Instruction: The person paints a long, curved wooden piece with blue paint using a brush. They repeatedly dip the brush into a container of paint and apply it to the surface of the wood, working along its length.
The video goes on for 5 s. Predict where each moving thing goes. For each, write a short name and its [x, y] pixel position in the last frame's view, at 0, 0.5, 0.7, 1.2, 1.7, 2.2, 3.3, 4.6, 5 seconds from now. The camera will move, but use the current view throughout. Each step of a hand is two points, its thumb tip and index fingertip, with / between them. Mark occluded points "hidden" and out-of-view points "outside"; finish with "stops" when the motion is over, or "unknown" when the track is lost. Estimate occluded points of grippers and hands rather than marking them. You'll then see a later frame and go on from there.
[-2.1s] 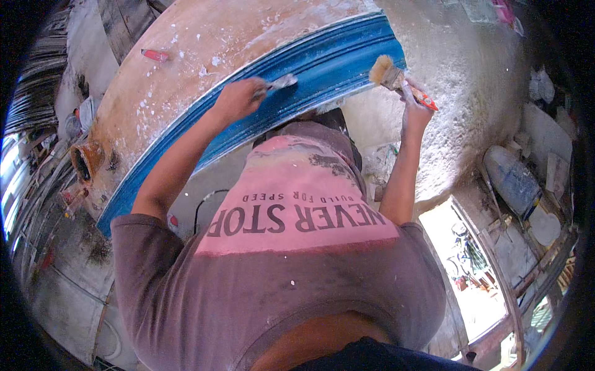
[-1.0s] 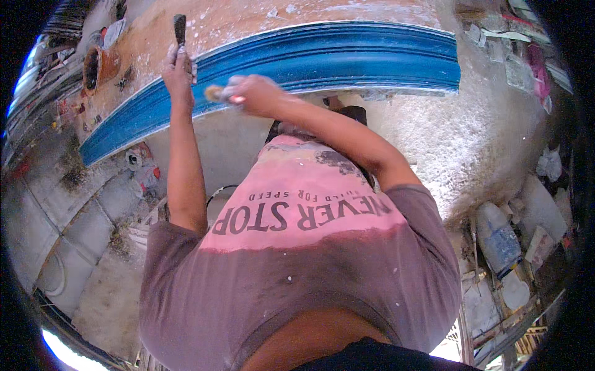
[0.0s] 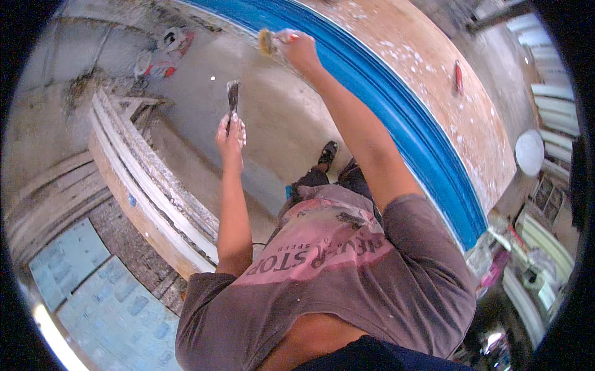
paintbrush with red handle: [277, 41] [276, 26] outside [384, 110] [356, 88] [328, 69] [291, 71] [410, 150] [424, 186]
metal putty knife: [232, 102] [183, 95] [180, 59] [155, 56] [171, 34] [176, 39] [226, 18] [254, 17] [312, 25]
left hand: [234, 117]/[236, 117] [188, 103]/[191, 102] [182, 68]/[186, 68] [158, 62]/[161, 62] [170, 43]/[172, 43] [176, 48]/[179, 48] [214, 19]/[221, 13] [243, 24]/[249, 18] [300, 32]/[304, 25]
right hand: [275, 41]/[277, 38] [272, 25]/[274, 22] outside [387, 105]/[392, 109] [204, 7]/[210, 8] [326, 62]/[334, 63] [292, 72]/[298, 70] [412, 151]/[415, 149] [423, 191]/[427, 188]

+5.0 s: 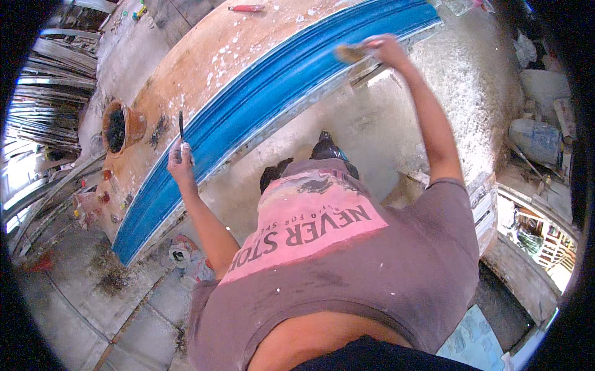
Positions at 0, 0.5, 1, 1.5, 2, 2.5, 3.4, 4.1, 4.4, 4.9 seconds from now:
paintbrush with red handle: [360, 50] [320, 66] [365, 51] [372, 8] outside [444, 0] outside stops
metal putty knife: [181, 133] [206, 68] [259, 27] [319, 12] [310, 44] [293, 64] outside [403, 16] [391, 20] [381, 24]
left hand: [186, 144]/[181, 139] [210, 80]/[207, 78] [263, 37]/[259, 36] [327, 21]/[317, 21] [325, 52]/[310, 54] [313, 71]/[298, 74] [327, 147]/[321, 150] [388, 146]/[384, 151] [361, 151]/[358, 156] [287, 143]/[276, 148]
right hand: [364, 52]/[362, 47] [323, 60]/[323, 57] [380, 46]/[376, 42] [382, 2]/[382, 6] outside outside outside [414, 15]/[407, 12] [402, 18]/[393, 16] [393, 20]/[384, 19]

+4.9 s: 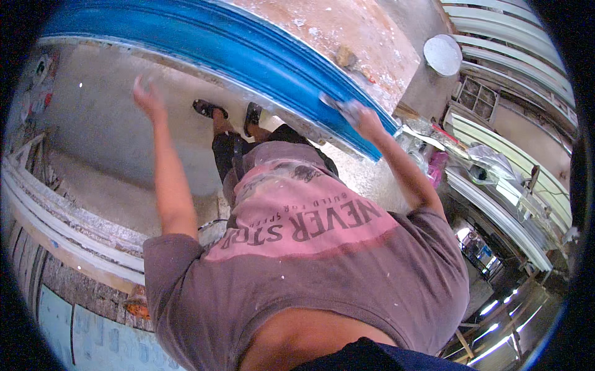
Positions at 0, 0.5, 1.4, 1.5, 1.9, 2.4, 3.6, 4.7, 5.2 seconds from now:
metal putty knife: [333, 103] [262, 59] [224, 29] [219, 28] [143, 11] [89, 15] outside outside hidden
left hand: [150, 80]/[140, 75] [195, 41]/[190, 26] [147, 80]/[142, 69] [129, 91]/[124, 83] [89, 77]/[87, 71] [63, 60]/[64, 56] [74, 28]/[81, 16] [74, 23]/[74, 17] unknown
right hand: [344, 114]/[341, 105] [273, 68]/[272, 60] [235, 35]/[237, 30] [231, 34]/[233, 28] [150, 13]/[154, 9] [97, 13]/[94, 14] outside outside unknown

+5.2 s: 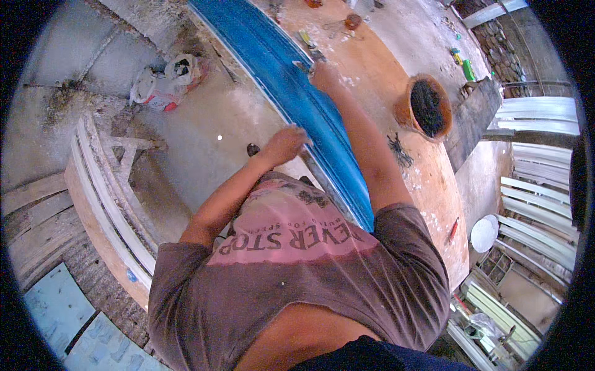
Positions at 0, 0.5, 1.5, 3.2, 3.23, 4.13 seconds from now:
metal putty knife: [303, 67] [276, 31] outside [223, 9] [225, 9] [220, 1]
left hand: [303, 148]/[308, 142] [226, 108]/[225, 110] [184, 50]/[185, 50] [175, 6]/[179, 5] [175, 6]/[179, 5] [187, 2]/[191, 2]
right hand: [311, 75]/[316, 75] [280, 37]/[286, 35] outside [222, 12]/[226, 11] [223, 12]/[227, 11] [219, 5]/[225, 6]

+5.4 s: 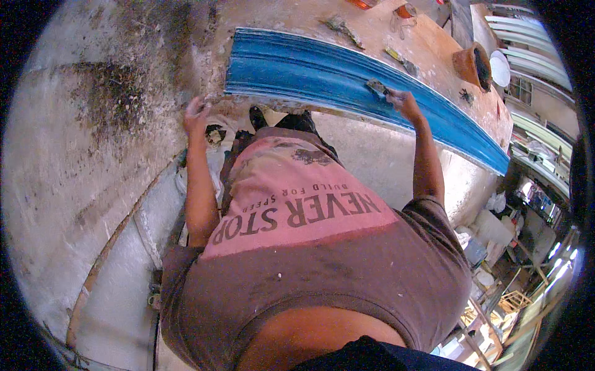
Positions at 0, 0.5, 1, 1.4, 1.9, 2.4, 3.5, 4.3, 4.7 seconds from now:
metal putty knife: [381, 90] [240, 54] [299, 66] [367, 83] [427, 108] [448, 118] [484, 148] [498, 156] [501, 164]
left hand: [208, 102]/[202, 97] [252, 58]/[256, 56] [290, 75]/[291, 65] [359, 85]/[357, 78] [419, 110]/[414, 104] [442, 118]/[438, 113] [483, 147]/[480, 143] [496, 157]/[493, 154] [499, 164]/[498, 161]
right hand: [382, 95]/[380, 88] [257, 83]/[259, 62] [373, 147]/[374, 143] [369, 147]/[370, 143] [395, 171]/[395, 168] [390, 206]/[389, 205] [380, 205]/[375, 205] [426, 218]/[423, 218] [442, 212]/[439, 213]

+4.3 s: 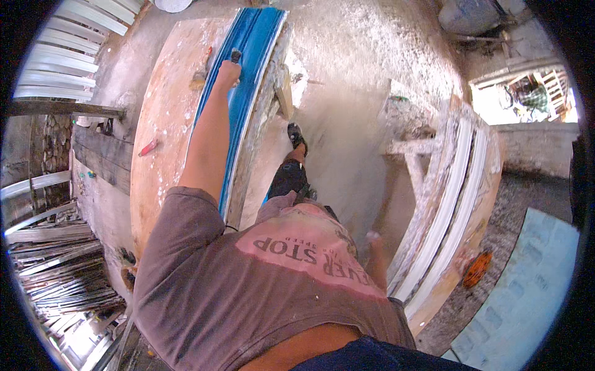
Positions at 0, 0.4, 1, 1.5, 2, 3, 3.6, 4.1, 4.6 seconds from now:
metal putty knife: [235, 58] [266, 14] [242, 57] [256, 31] [254, 19] [244, 45] [207, 112] [200, 127] [198, 150]
left hand: [236, 67]/[234, 73] [264, 23]/[261, 26] [237, 71]/[237, 62] [255, 45]/[254, 36] [247, 51]/[228, 55] [221, 126]/[208, 131] [310, 216]/[308, 228] [355, 215]/[356, 218] [317, 232]/[319, 234]
right hand: [366, 226]/[366, 225] [367, 192]/[368, 196] [373, 120]/[372, 119] [354, 27]/[353, 28] [268, 14]/[256, 14] [253, 41]/[246, 44] [211, 103]/[206, 109] [199, 117]/[197, 121] [197, 135]/[197, 141]

